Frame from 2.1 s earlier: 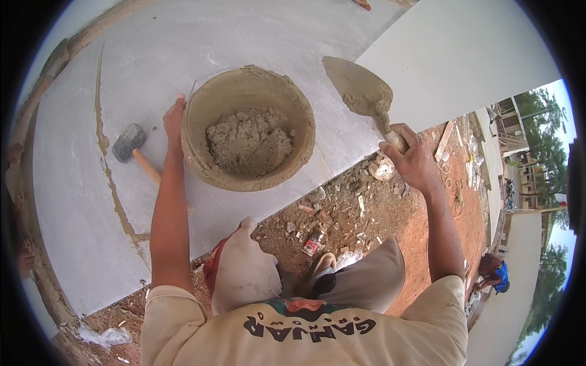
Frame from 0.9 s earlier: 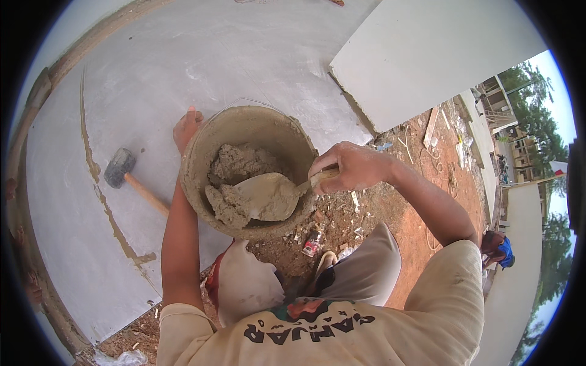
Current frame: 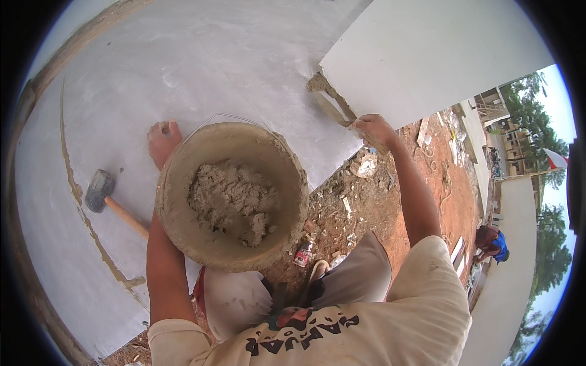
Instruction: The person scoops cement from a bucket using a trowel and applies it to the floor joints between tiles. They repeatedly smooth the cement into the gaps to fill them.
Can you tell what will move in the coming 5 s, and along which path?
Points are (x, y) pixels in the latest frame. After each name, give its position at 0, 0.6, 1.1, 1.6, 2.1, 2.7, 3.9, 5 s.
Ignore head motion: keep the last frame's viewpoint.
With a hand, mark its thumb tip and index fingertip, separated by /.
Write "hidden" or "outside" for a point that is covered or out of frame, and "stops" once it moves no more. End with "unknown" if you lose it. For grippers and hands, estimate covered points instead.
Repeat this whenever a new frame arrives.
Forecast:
pointed trowel with wooden handle: (342, 118) (338, 101) (315, 115) (339, 102) (331, 96) (335, 92) (332, 93) (319, 136)
right hand: (357, 123)/(358, 129) (347, 112)/(350, 121) (338, 116)/(338, 125) (348, 106)/(348, 113) (330, 117)/(338, 114) (330, 117)/(340, 114) (329, 115)/(336, 114) (332, 197)/(331, 179)

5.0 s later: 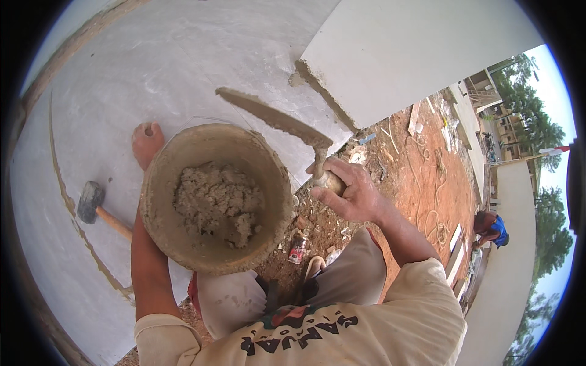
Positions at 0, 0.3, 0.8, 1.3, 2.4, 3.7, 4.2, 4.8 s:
pointed trowel with wooden handle: (298, 131) (267, 191) (314, 94) (315, 81) (334, 97) (329, 91) (318, 82) (319, 85)
right hand: (315, 193)/(313, 174) (310, 227)/(304, 206) (325, 133)/(330, 138) (311, 97)/(320, 105) (336, 113)/(342, 114) (328, 109)/(334, 110) (319, 98)/(324, 102) (320, 105)/(327, 110)

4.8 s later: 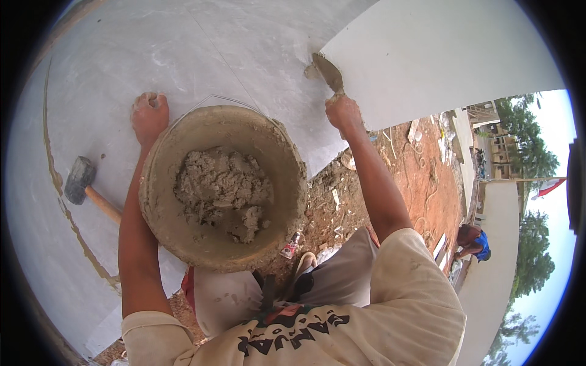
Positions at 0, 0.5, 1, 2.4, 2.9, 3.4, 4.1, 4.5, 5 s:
pointed trowel with wooden handle: (333, 81) (332, 78) (333, 77) (346, 89) (348, 84) (344, 89) (359, 117) (353, 99) (349, 95)
right hand: (332, 101)/(338, 106) (331, 99)/(336, 103) (331, 93)/(338, 102) (350, 102)/(357, 105) (350, 104)/(357, 102) (349, 107)/(353, 108) (367, 133)/(368, 139) (360, 116)/(367, 116) (358, 112)/(364, 116)

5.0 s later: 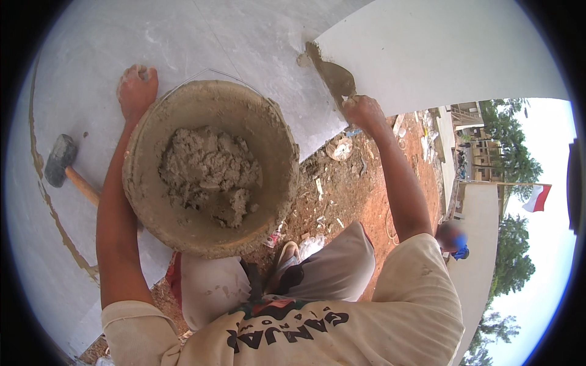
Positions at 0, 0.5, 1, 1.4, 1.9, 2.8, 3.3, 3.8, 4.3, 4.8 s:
pointed trowel with wooden handle: (342, 86) (341, 89) (341, 86) (350, 104) (340, 81) (341, 86) (326, 59) (338, 75) (342, 94) (359, 128)
right hand: (349, 103)/(354, 108) (349, 103)/(354, 107) (345, 97)/(351, 106) (359, 118)/(361, 120) (345, 93)/(353, 101) (347, 102)/(354, 99) (333, 72)/(338, 77) (342, 90)/(347, 91) (349, 110)/(352, 112) (365, 147)/(367, 148)

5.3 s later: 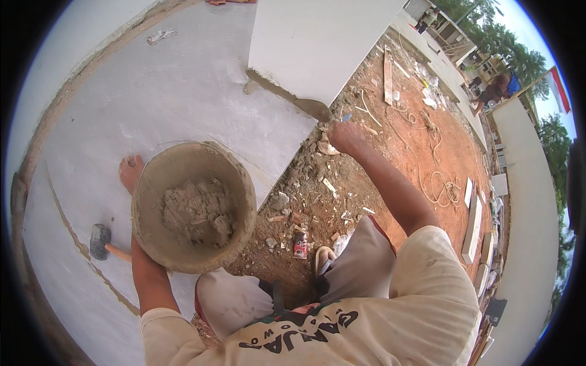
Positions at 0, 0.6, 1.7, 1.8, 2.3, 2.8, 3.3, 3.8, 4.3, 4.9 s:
round bucket of cement: (194, 207) (194, 207) (178, 210) (170, 213) (167, 219) (166, 219) (165, 219) (169, 218) (173, 219) (176, 218)
pointed trowel with wooden handle: (318, 112) (318, 112) (320, 151) (321, 153) (323, 159) (320, 148) (328, 129) (321, 146) (336, 128) (326, 128)
left hand: (135, 156)/(131, 159) (136, 159)/(131, 162) (135, 173)/(155, 172) (123, 177)/(142, 177) (122, 174)/(137, 179) (122, 175)/(138, 179) (122, 176)/(138, 178) (126, 173)/(131, 185) (130, 171)/(136, 183) (131, 170)/(134, 185)
right hand: (329, 127)/(333, 119) (328, 132)/(334, 125) (323, 178)/(327, 175) (324, 177)/(324, 178) (329, 155)/(322, 154) (327, 147)/(322, 145) (333, 131)/(329, 129) (327, 161)/(317, 166) (337, 154)/(344, 148) (329, 148)/(333, 140)

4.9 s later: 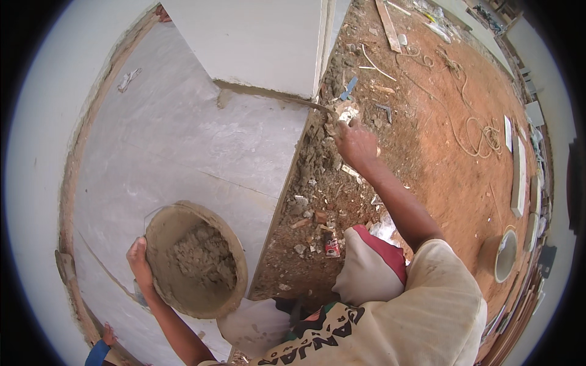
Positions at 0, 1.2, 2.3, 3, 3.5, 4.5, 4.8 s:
round bucket of cement: (196, 260) (199, 258) (187, 264) (257, 286) (393, 181) (471, 67) (448, 57)
pointed trowel with wooden handle: (328, 113) (323, 108) (450, 218) (529, 143) (520, 95) outside outside
left hand: (140, 236)/(150, 245) (141, 238)/(152, 242) (170, 274)/(157, 287) (182, 274)/(194, 299) (352, 210)/(365, 229) (482, 85)/(490, 86) (461, 71)/(468, 72)
right hand: (337, 136)/(341, 124) (330, 137)/(336, 122) (457, 250)/(461, 242) (540, 170)/(535, 173) (529, 113)/(531, 120) outside outside

